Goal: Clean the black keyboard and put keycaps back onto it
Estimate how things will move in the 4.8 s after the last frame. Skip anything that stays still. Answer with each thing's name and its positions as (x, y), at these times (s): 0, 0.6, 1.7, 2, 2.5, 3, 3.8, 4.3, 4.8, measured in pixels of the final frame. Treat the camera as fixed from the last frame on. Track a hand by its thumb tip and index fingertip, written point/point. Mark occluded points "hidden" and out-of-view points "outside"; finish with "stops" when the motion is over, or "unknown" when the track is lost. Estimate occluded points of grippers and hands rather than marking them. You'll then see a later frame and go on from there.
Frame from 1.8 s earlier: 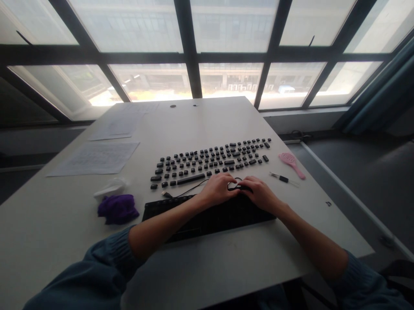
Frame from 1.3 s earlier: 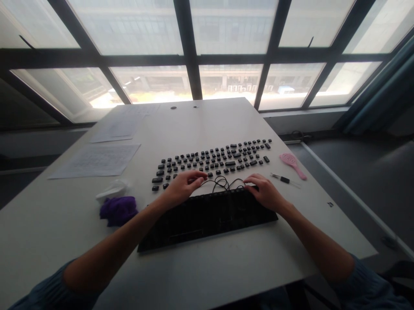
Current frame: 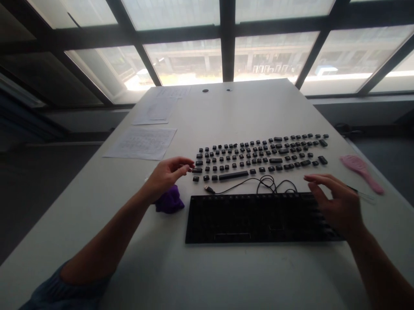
black keycap: (201, 150) (201, 149) (191, 207) stops
left hand: (192, 167)/(195, 165) (203, 151)/(203, 147) (190, 211)/(192, 207) (190, 210)/(194, 205) (191, 211)/(194, 207) (191, 211)/(196, 207) (185, 204)/(188, 196) (182, 203)/(189, 198) (179, 203)/(186, 198)
right hand: (311, 184)/(305, 179) (323, 179)/(318, 174) (321, 179)/(315, 174) (319, 179)/(314, 175) (320, 179)/(312, 175) (317, 179)/(312, 176) (284, 169)/(279, 165) (207, 148)/(206, 149) (206, 147)/(206, 147)

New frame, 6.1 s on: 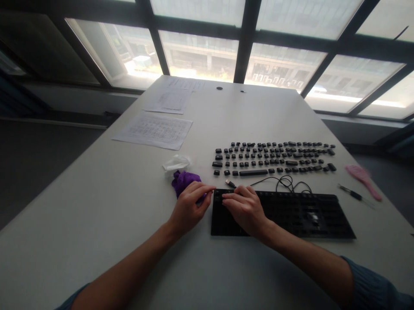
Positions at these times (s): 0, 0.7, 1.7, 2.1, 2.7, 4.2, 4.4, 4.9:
black keycap: (234, 144) (234, 144) (234, 144) (234, 144) (230, 140) (230, 199) stops
black keycap: (238, 144) (238, 144) (238, 144) (238, 144) (237, 141) (234, 199) stops
left hand: (210, 194)/(217, 190) (211, 193)/(218, 190) (210, 174)/(214, 167) (228, 141)/(230, 137) (231, 141)/(231, 141) (228, 201)/(230, 199) stops
right hand: (226, 201)/(225, 205) (225, 202)/(226, 206) (244, 141)/(241, 139) (238, 143)/(235, 142) (237, 140)/(235, 141) (239, 203)/(236, 207) stops

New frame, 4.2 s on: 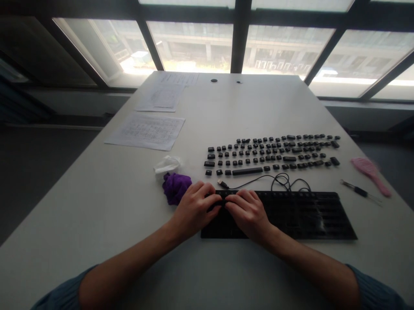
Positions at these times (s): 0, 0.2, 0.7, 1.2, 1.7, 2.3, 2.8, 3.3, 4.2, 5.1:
black keycap: (239, 140) (239, 140) (239, 140) (239, 140) (239, 140) (239, 140) (239, 140) (239, 140) (238, 139) (234, 200)
black keycap: (243, 140) (243, 140) (243, 140) (243, 140) (243, 140) (243, 140) (243, 140) (243, 140) (243, 138) (244, 200)
left hand: (219, 203)/(220, 201) (219, 203)/(221, 201) (218, 203)/(221, 201) (219, 203)/(221, 201) (220, 203)/(219, 204) (220, 203)/(218, 205) (221, 203)/(221, 202) (203, 172)/(208, 167) (239, 141)/(239, 139) (234, 201)/(235, 198)
right hand: (229, 206)/(227, 210) (229, 205)/(227, 209) (229, 205)/(227, 210) (229, 205)/(227, 209) (229, 205)/(226, 208) (228, 206)/(225, 208) (230, 205)/(226, 207) (263, 169)/(259, 168) (245, 139)/(242, 140) (248, 201)/(245, 202)

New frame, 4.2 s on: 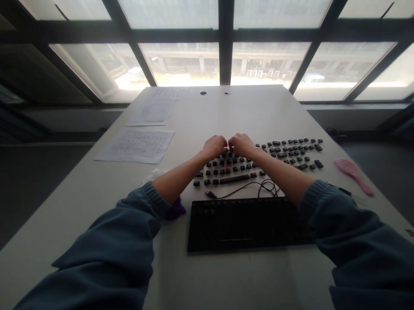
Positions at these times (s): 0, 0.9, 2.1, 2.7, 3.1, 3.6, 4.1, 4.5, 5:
black keycap: (226, 148) (220, 211) stops
black keycap: (230, 147) (229, 211) (225, 210) stops
black keycap: (235, 149) (235, 149) (235, 149) (235, 149) (235, 149) (235, 149) (235, 149) (236, 147) (235, 164)
left hand: (227, 150)/(227, 149) (218, 212)/(219, 209) (219, 214)/(222, 213) (219, 213)/(220, 214) (219, 214)/(220, 212) (208, 172)/(209, 168) (232, 148)/(235, 143) (235, 150)/(238, 148) (235, 170)/(238, 165)
right hand: (232, 148)/(230, 149) (232, 212)/(228, 212) (228, 216)/(224, 219) (229, 214)/(225, 217) (229, 215)/(226, 217) (254, 174)/(251, 175) (245, 147)/(241, 145) (242, 147)/(239, 146) (248, 155)/(245, 153)

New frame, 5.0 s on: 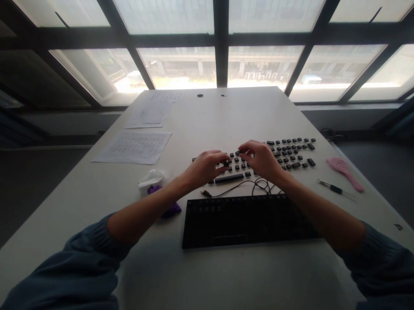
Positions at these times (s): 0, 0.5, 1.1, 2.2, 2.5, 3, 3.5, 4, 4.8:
black keycap: (228, 163) (227, 207) stops
black keycap: (239, 152) (233, 207) stops
left hand: (228, 168)/(231, 164) (226, 210)/(228, 205) (227, 211)/(227, 208) (226, 210)/(226, 206) (226, 210)/(226, 206) (227, 211)/(226, 208) (226, 208)/(223, 208) (217, 165)/(219, 164) (241, 149)/(243, 149)
right hand: (241, 154)/(238, 152) (237, 208)/(233, 207) (235, 213)/(228, 216) (234, 213)/(230, 217) (234, 213)/(230, 217) (235, 212)/(231, 216) (243, 205)/(238, 208) (266, 156)/(264, 157) (247, 146)/(245, 145)

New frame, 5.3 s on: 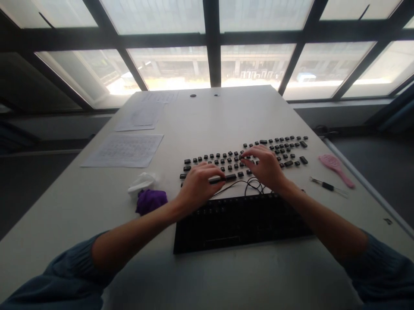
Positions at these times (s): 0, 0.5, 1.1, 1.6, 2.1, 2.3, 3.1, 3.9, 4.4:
black keycap: (224, 178) (231, 213) (230, 210) stops
black keycap: (242, 157) (236, 212) (235, 210) stops
black keycap: (245, 146) (245, 146) (245, 146) (245, 146) (245, 146) (245, 146) (245, 146) (244, 144) (240, 187)
black keycap: (251, 145) (251, 145) (251, 145) (251, 145) (251, 145) (251, 145) (251, 145) (254, 141) (260, 181)
left hand: (224, 180)/(226, 180) (231, 214)/(231, 215) (231, 212)/(231, 212) (230, 211)/(230, 212) (229, 210)/(230, 209) (221, 200)/(225, 196) (237, 143)/(237, 142) (244, 143)/(246, 144) (240, 189)/(240, 191)
right hand: (243, 159)/(241, 159) (240, 213)/(236, 216) (240, 213)/(234, 216) (240, 212)/(233, 213) (240, 212)/(234, 212) (246, 206)/(239, 206) (263, 142)/(260, 142) (252, 142)/(251, 143) (261, 184)/(259, 184)

